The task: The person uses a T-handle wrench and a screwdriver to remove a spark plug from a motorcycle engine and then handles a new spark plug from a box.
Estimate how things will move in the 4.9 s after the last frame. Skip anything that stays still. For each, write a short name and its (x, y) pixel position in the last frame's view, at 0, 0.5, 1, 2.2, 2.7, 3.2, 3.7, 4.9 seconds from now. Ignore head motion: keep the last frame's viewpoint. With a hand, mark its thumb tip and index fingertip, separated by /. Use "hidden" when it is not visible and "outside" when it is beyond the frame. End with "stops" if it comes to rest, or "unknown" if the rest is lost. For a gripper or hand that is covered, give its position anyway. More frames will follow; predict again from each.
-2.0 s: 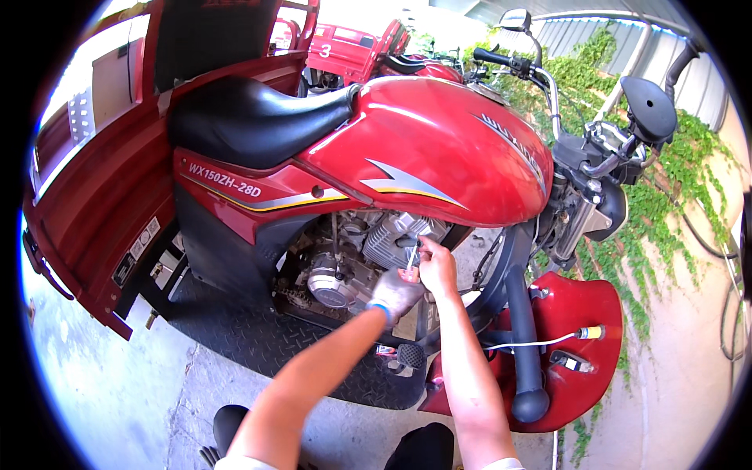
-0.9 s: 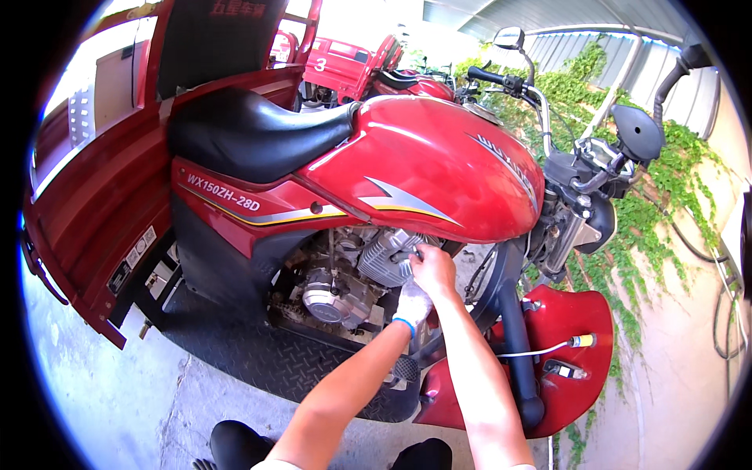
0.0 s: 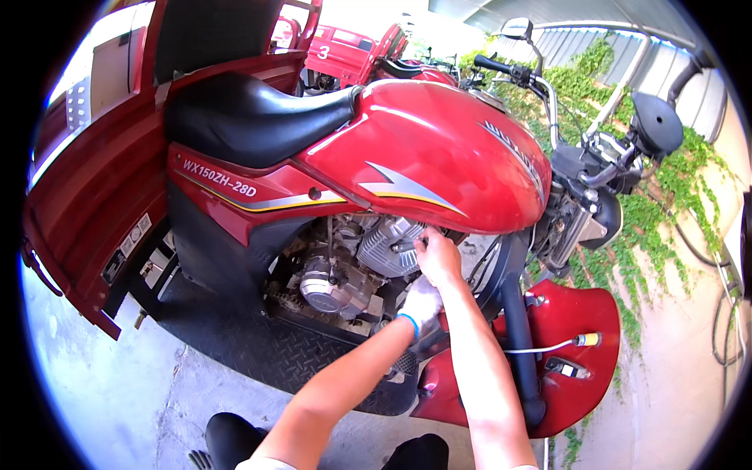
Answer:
red-handled screwdriver: hidden hidden (359, 345) (340, 355) (333, 357) (335, 355) (341, 358) (347, 358)
metal spark plug socket wrench: (408, 246) (395, 246) stops
bunch of small spark plug boxes: hidden (396, 278) (366, 355) (347, 358) (340, 361) (343, 360) (348, 361) (354, 363)
left hand: (440, 287)/(438, 288) (403, 291)/(396, 285) (381, 368)/(373, 362) (362, 372)/(351, 363) (359, 373)/(349, 364) (360, 372)/(351, 364) (366, 375)/(355, 365) (372, 375)/(362, 366)
right hand: (410, 242)/(416, 239) (397, 240)/(407, 245) (393, 238)/(403, 240) (400, 243)/(403, 236) (400, 238)/(408, 234) (405, 248)/(409, 242) stops

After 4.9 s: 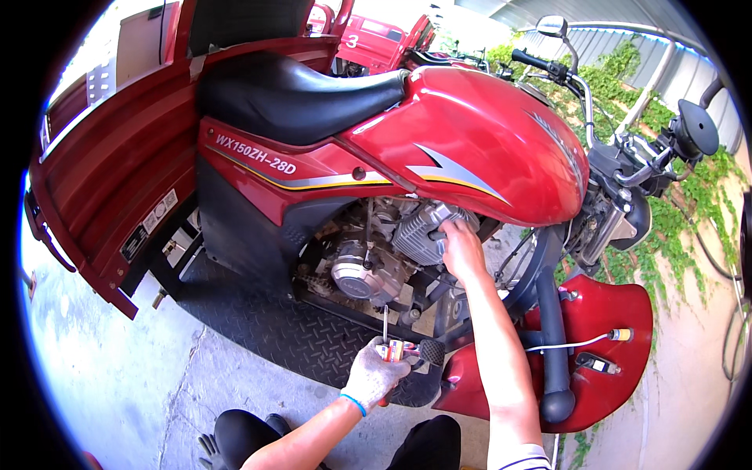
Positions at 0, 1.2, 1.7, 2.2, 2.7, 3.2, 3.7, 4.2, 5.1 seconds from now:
metal spark plug socket wrench: (437, 235) (440, 236) (439, 234) (438, 233) (435, 234) (441, 234) (437, 233) (437, 235) (454, 266)
right hand: (444, 241)/(448, 231) (439, 236)/(450, 230) (440, 233)/(452, 230) (445, 227)/(454, 225) (445, 228)/(453, 230) (441, 235)/(450, 228) (439, 234)/(449, 232) (442, 233)/(450, 227) (447, 275)/(455, 256)

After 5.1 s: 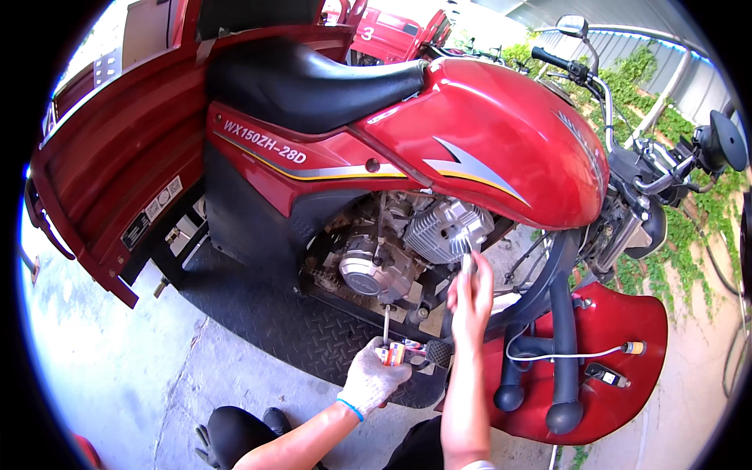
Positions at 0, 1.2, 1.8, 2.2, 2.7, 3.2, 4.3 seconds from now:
red-handled screwdriver: (385, 345) (349, 348) (359, 351) (364, 339) (358, 337) (363, 325) (393, 365)
bunch of small spark plug boxes: (392, 354) (355, 350) (366, 358) (363, 349) (361, 347) (362, 333) (391, 369)
single red and white spark plug box: (415, 347) hidden (410, 350) (398, 352) (396, 350) (388, 357) (356, 424)
left hand: (408, 368)/(397, 355) (372, 336)/(362, 339) (383, 354)/(376, 345) (379, 340)/(377, 332) (376, 339)/(371, 334) (388, 340)/(380, 330) (407, 384)/(402, 374)
right hand: (459, 274)/(468, 256) (396, 343)/(399, 332) (421, 353)/(426, 344) (402, 367)/(420, 367) (411, 370)/(424, 373) (410, 367)/(394, 356) (440, 367)/(436, 359)

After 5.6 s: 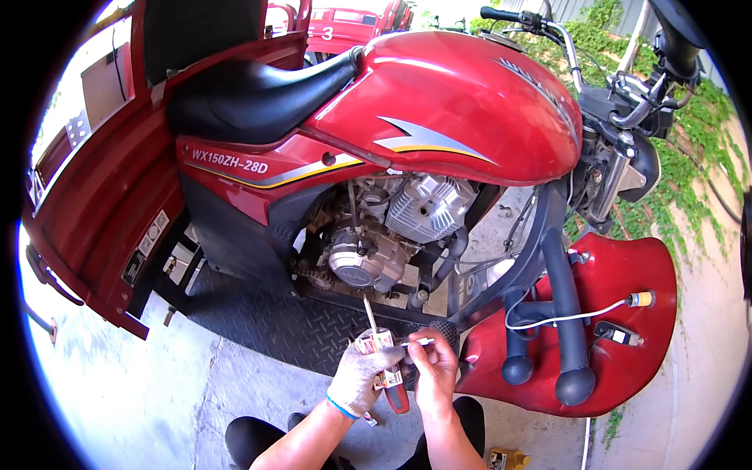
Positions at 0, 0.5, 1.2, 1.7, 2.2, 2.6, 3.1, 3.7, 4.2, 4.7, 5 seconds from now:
red-handled screwdriver: (380, 350) (369, 337) stops
bunch of small spark plug boxes: (380, 356) (372, 344) (372, 342) (370, 346) (366, 346) (365, 345) (362, 347) (362, 346) stops
shiny new spark plug: (417, 342) (410, 350) (409, 349) (450, 317) (453, 299) (440, 295) (432, 267) (430, 211) stops
left hand: (398, 352)/(392, 342) (403, 347)/(388, 337) (400, 349)/(385, 334) (389, 345)/(380, 329) (386, 340)/(376, 324) (385, 338)/(376, 324) (383, 342)/(374, 325) (383, 344)/(374, 329) (387, 345)/(378, 332) stops
right hand: (412, 345)/(414, 336) (422, 345)/(425, 349) (421, 357)/(431, 330) (465, 336)/(458, 324) (473, 320)/(462, 308) (461, 318)/(450, 307) (454, 276)/(451, 268) (436, 214)/(438, 209) (429, 211)/(438, 210) stops

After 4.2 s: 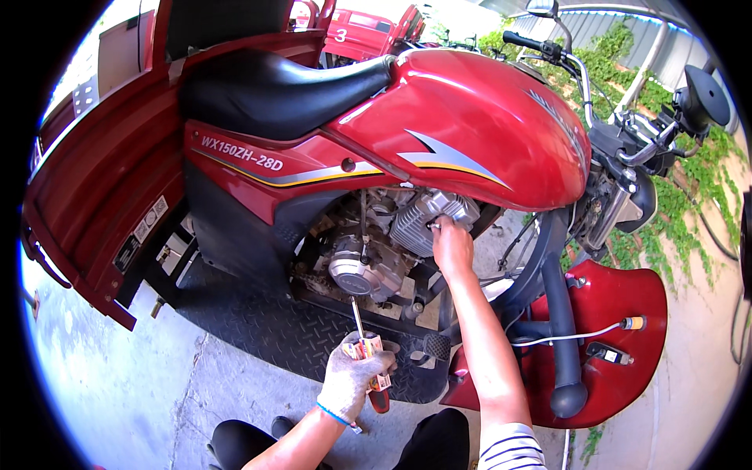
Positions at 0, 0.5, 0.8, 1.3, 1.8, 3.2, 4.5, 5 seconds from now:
red-handled screwdriver: (365, 349) (365, 348) (366, 349) (324, 334) (309, 331) (394, 392) (396, 384) (396, 384)
metal spark plug socket wrench: hidden hidden hidden hidden (378, 361) (435, 222) stops
bunch of small spark plug boxes: (369, 357) (369, 357) (368, 358) (323, 337) (307, 332) (397, 391) (397, 384) (399, 383)
left hand: (389, 356)/(380, 342) (389, 356)/(384, 346) (390, 355)/(384, 346) (332, 319)/(332, 318) (310, 312)/(307, 310) (418, 399)/(407, 393) (419, 389)/(409, 387) (420, 389)/(409, 385)
right hand: (432, 226)/(441, 226) (434, 225)/(442, 223) (432, 223)/(441, 226) (371, 340)/(381, 339) (368, 360)/(379, 356) (447, 223)/(454, 221) stops

